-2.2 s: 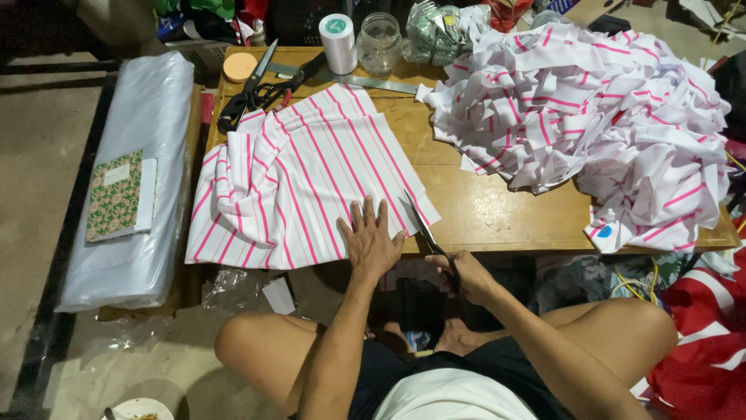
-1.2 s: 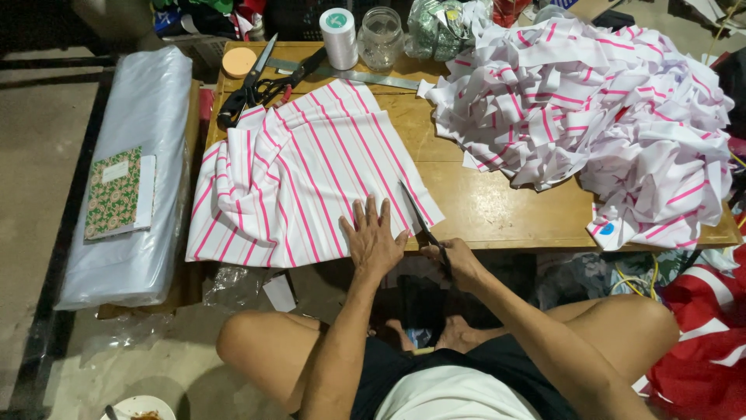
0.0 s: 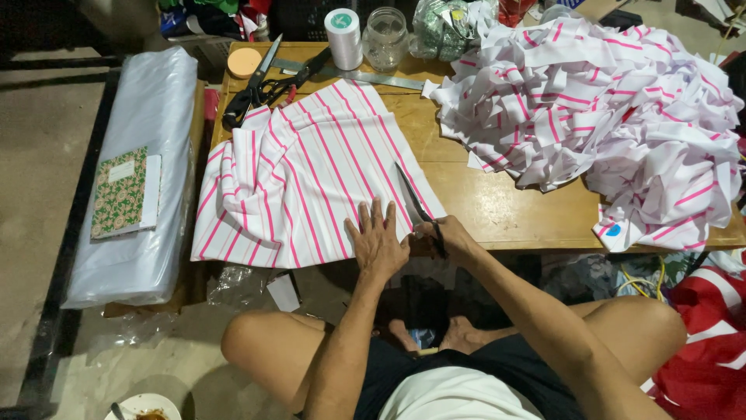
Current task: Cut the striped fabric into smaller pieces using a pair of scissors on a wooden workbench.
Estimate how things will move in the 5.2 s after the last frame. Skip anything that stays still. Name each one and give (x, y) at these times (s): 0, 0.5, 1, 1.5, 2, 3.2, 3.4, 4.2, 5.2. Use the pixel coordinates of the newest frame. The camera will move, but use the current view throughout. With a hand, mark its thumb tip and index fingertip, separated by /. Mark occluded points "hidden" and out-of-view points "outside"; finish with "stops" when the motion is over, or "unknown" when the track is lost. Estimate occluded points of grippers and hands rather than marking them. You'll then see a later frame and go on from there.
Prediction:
black-handled scissors: (423, 215) (420, 206) (413, 192) (409, 182) (410, 187) (433, 243) (434, 245) (432, 237) (426, 223)
white fabric with pink stripes: (317, 178) (316, 179) (315, 178) (316, 178) (319, 178) (321, 200) stops
left hand: (408, 240)/(392, 203) (405, 245)/(392, 205) (405, 246)/(391, 205) (410, 243)/(393, 210) (397, 224)/(377, 193) (391, 212)/(365, 178) (398, 221)/(368, 187) stops
right hand: (413, 224)/(425, 237) (412, 213)/(421, 226) (403, 198)/(414, 212) (399, 189)/(412, 203) (403, 197)/(411, 207) (422, 253)/(433, 267) (418, 248)/(430, 266) (422, 246)/(434, 265) (417, 231)/(427, 248)

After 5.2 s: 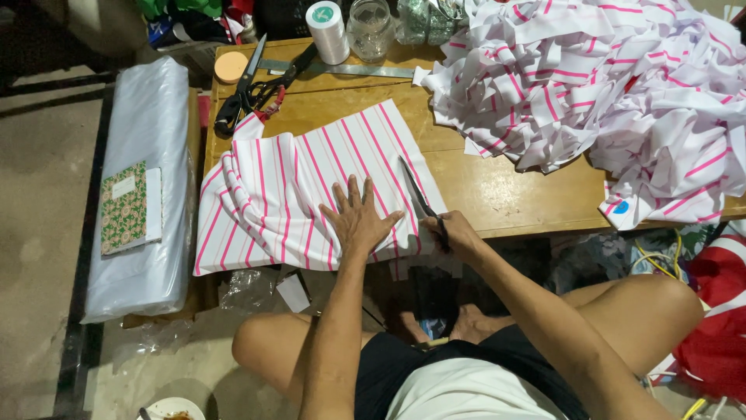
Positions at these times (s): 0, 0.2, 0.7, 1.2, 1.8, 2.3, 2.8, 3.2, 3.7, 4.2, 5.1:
black-handled scissors: (427, 209) (424, 202) (423, 197) (418, 189) (410, 178) (404, 160) (400, 151) (401, 151) (400, 148) (455, 156) (461, 172)
white fabric with pink stripes: (321, 197) (320, 197) (320, 199) (319, 199) (319, 198) (319, 196) (319, 195) (320, 194) (321, 191) (316, 201) (289, 204)
narrow pink-striped fabric strip: hidden hidden hidden hidden hidden hidden hidden hidden hidden (415, 181) (428, 199)
left hand: (400, 213)/(368, 181) (400, 213)/(368, 181) (401, 214)/(368, 182) (399, 217)/(369, 182) (397, 218)/(368, 183) (399, 215)/(368, 181) (399, 216)/(367, 182) (400, 216)/(367, 182) (399, 216)/(367, 182) (387, 207)/(355, 177) (446, 273)/(446, 223)
right hand: (418, 218)/(430, 234) (414, 211)/(426, 227) (414, 207)/(426, 221) (407, 198)/(421, 212) (403, 188)/(411, 199) (393, 167)/(404, 180) (390, 160)/(401, 173) (391, 158)/(402, 172) (392, 157)/(402, 168) (459, 187)/(459, 186) (460, 205)/(474, 203)

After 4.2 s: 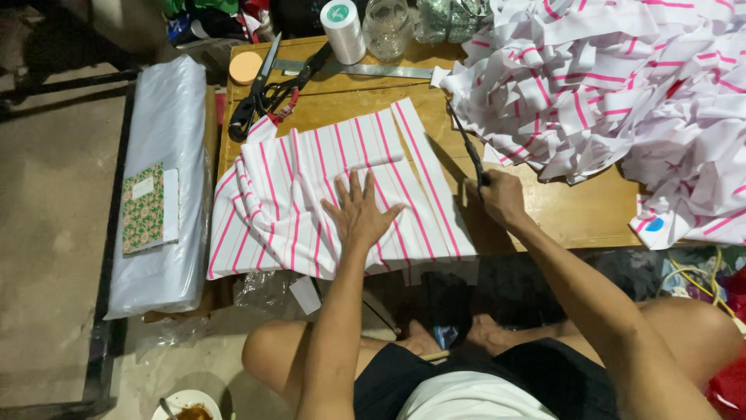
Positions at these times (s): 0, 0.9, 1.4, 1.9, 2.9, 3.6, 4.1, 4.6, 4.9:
black-handled scissors: (473, 154) (479, 171) (471, 175) (469, 176) (475, 183) stops
white fabric with pink stripes: (328, 201) (301, 203) (301, 203) (301, 203) (327, 200) (322, 197) stops
narrow pink-striped fabric strip: (430, 181) (444, 199) (401, 189) (436, 87) (613, 59) stops
left hand: (400, 207)/(369, 175) (459, 275)/(461, 225) (375, 183)/(372, 181) (436, 72)/(440, 65) (440, 217)/(422, 184) (339, 183)/(315, 164) (333, 176)/(310, 156) (351, 129)/(331, 120) (354, 135)/(330, 115)
right hand: (476, 187)/(477, 186) (477, 205)/(492, 203) (474, 209)/(485, 202) (475, 213)/(483, 208) (482, 218)/(489, 210) stops

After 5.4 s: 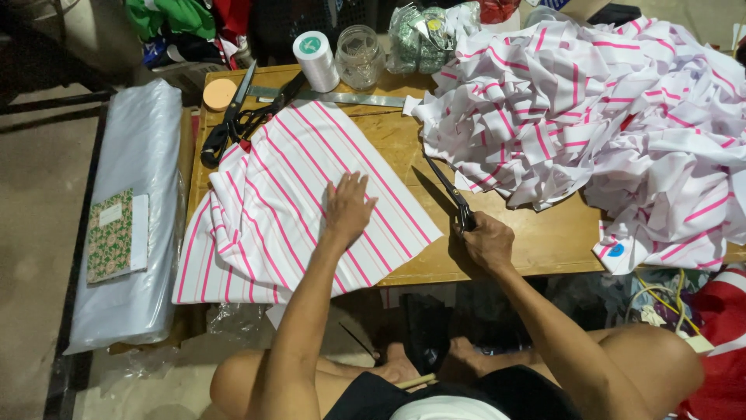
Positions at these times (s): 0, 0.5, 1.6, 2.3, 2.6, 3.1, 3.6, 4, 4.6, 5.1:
black-handled scissors: (457, 196) (461, 198) (483, 305) (465, 284) (461, 282) (462, 284) (455, 275) (454, 274) (454, 273) (448, 267)
left hand: (376, 200)/(366, 179) (389, 234)/(367, 209) (402, 243)/(380, 211) (405, 242)/(382, 212) (405, 243)/(381, 212) (410, 245)/(383, 213) (410, 247)/(383, 212) stops
right hand: (464, 231)/(470, 224) (469, 232)/(475, 222) (477, 324)/(511, 337) (460, 301)/(474, 314) (455, 298)/(471, 312) (458, 302)/(478, 320) (452, 291)/(466, 304) (450, 294)/(465, 306) (449, 294)/(464, 304) (444, 286)/(458, 298)

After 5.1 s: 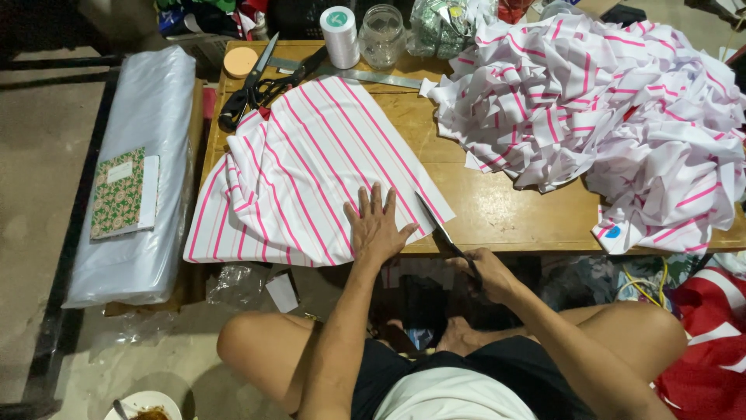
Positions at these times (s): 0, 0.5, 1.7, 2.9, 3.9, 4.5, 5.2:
black-handled scissors: (450, 243) (444, 235) (434, 219) (419, 199) (411, 182) (410, 181) (403, 170)
left hand: (419, 224)/(392, 190) (419, 225)/(392, 191) (418, 228)/(394, 195) (409, 235)/(396, 198) (413, 234)/(396, 202) (413, 235)/(396, 202) (416, 233)/(395, 209)
right hand: (446, 260)/(458, 273) (440, 248)/(452, 261) (426, 232)/(436, 241) (415, 210)/(424, 222) (405, 193)/(417, 205) (401, 192)/(415, 204) (392, 180)/(406, 191)

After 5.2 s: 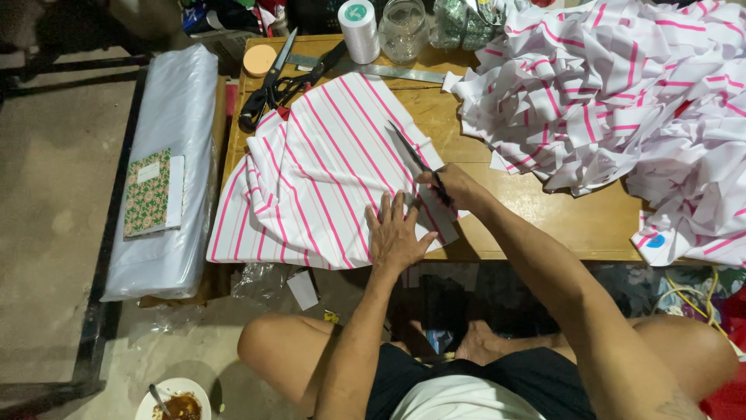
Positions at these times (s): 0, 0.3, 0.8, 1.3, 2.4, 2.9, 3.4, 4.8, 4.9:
black-handled scissors: (424, 168) (422, 167) (418, 159) (430, 191) (462, 228) (455, 216) (451, 211) (435, 192) (435, 190)
white fabric with pink stripes: (336, 176) (336, 176) (335, 175) (344, 200) (356, 214) stops
left hand: (437, 235)/(416, 209) (436, 236)/(416, 208) (437, 235)/(417, 205) (452, 276)/(436, 249) (423, 206)/(397, 173) stops
right hand: (413, 178)/(427, 190) (413, 176)/(428, 187) (413, 170)/(421, 179) (427, 210)/(435, 220) (455, 241)/(470, 253) (442, 229)/(461, 241) (443, 224)/(457, 236) (428, 207)/(442, 220) (428, 204)/(443, 216)

